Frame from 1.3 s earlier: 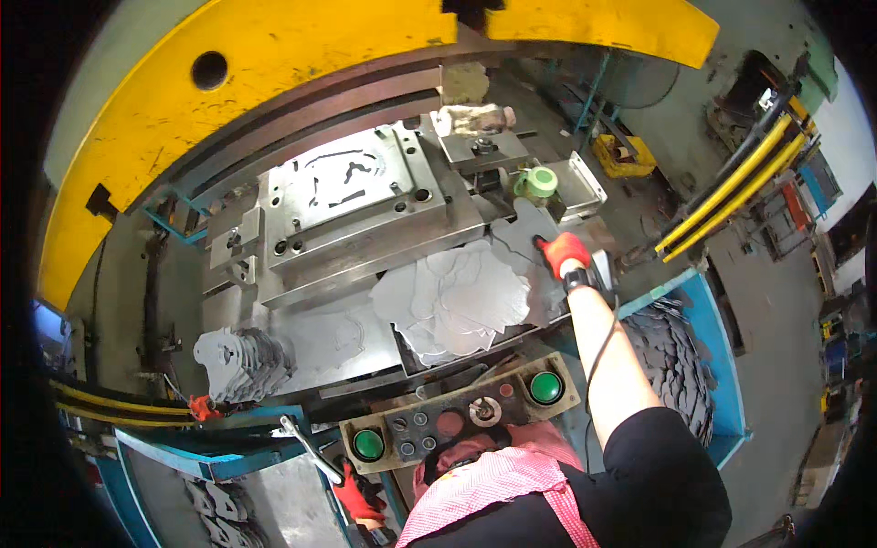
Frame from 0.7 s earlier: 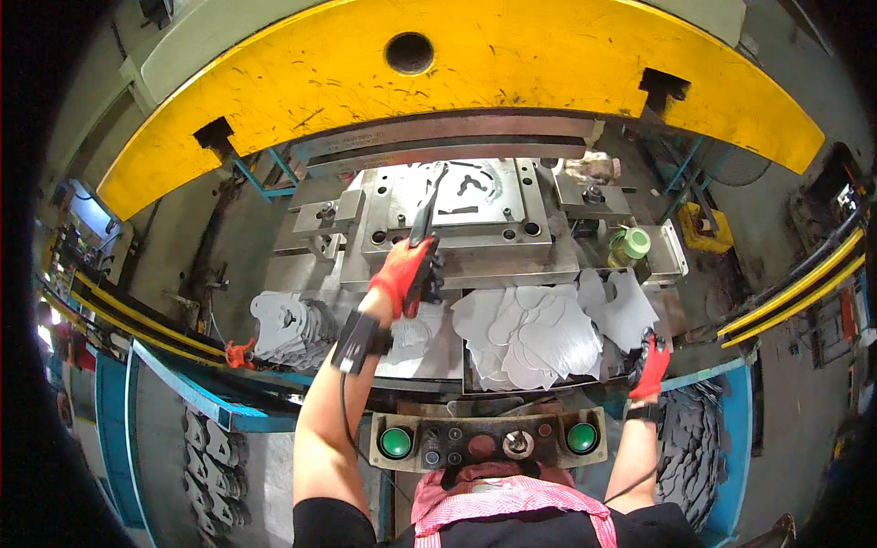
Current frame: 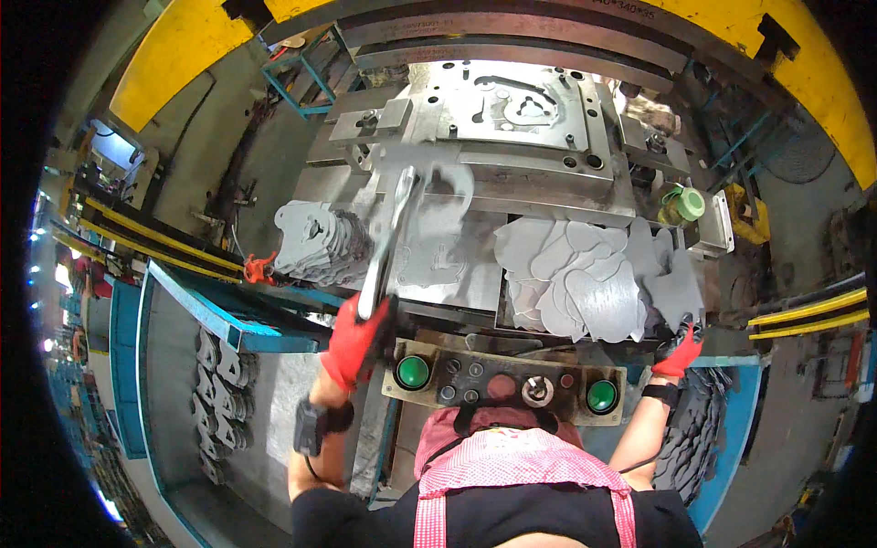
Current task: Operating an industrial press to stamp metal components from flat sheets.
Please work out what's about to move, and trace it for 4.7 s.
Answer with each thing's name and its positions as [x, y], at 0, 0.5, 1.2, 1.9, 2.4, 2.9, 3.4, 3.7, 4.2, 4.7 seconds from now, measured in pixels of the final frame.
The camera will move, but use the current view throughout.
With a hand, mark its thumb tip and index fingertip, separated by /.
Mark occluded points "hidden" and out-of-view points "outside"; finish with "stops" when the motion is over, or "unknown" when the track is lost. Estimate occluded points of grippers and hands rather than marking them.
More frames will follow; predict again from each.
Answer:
metal tongs: [388, 244] [412, 292] [347, 361] [388, 344] [383, 340] [378, 342] [379, 347] [358, 362] [472, 172] [474, 112]
stamped metal plate: [425, 199] [432, 259] stops
gray sheet metal blank: [674, 290] [676, 274] [513, 108] [515, 106] [515, 106] [515, 106] [515, 106] [515, 106] [515, 106] [493, 85]
gray sheet metal blank: [604, 299] [604, 299] [604, 299] [604, 299] [604, 299] [604, 299] [604, 299] [604, 299] [613, 281] [642, 273]
left hand: [391, 303]/[391, 311] [400, 321]/[405, 342] [369, 386]/[382, 401] [406, 371]/[399, 364] [403, 368]/[394, 363] [401, 371]/[393, 359] [399, 368]/[391, 366] [389, 393]/[377, 391] [473, 216]/[470, 229] [478, 143]/[479, 170]
right hand: [692, 319]/[693, 316] [701, 310]/[703, 297] [537, 107]/[551, 100] [641, 392]/[639, 388] [603, 392]/[615, 382] [601, 392]/[616, 381] [626, 356]/[632, 353] [605, 365]/[635, 321] [647, 308]/[640, 286] [678, 296]/[692, 271]

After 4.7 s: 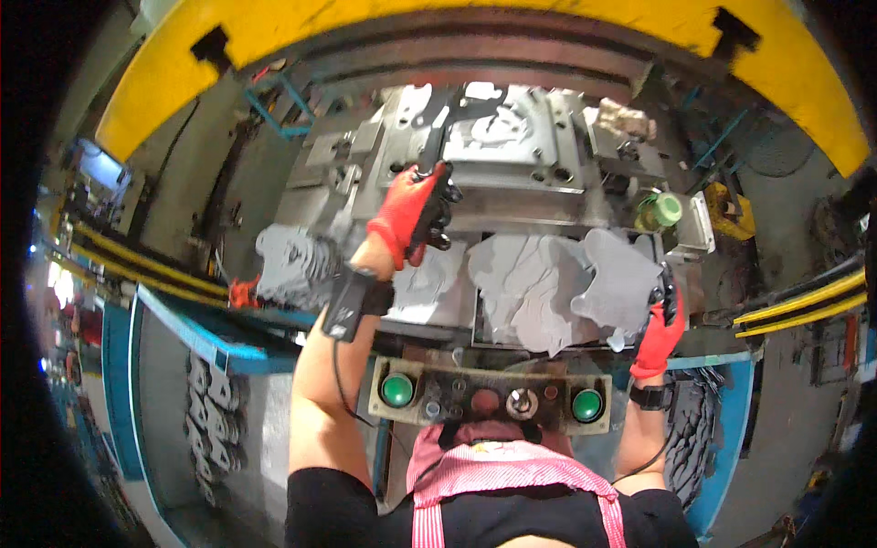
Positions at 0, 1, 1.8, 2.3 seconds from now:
metal tongs: [438, 134] [378, 306] [351, 376] [371, 365]
gray sheet metal blank: [459, 104] [405, 277] stops
gray sheet metal blank: [617, 282] [533, 152] [484, 124] [484, 124]
left hand: [443, 165]/[446, 191] [379, 340]/[395, 360] [376, 397]/[372, 396] [397, 392]/[387, 383]
right hand: [656, 302]/[669, 277] [582, 152]/[581, 127] [589, 204]/[600, 168] [597, 400]/[604, 386]

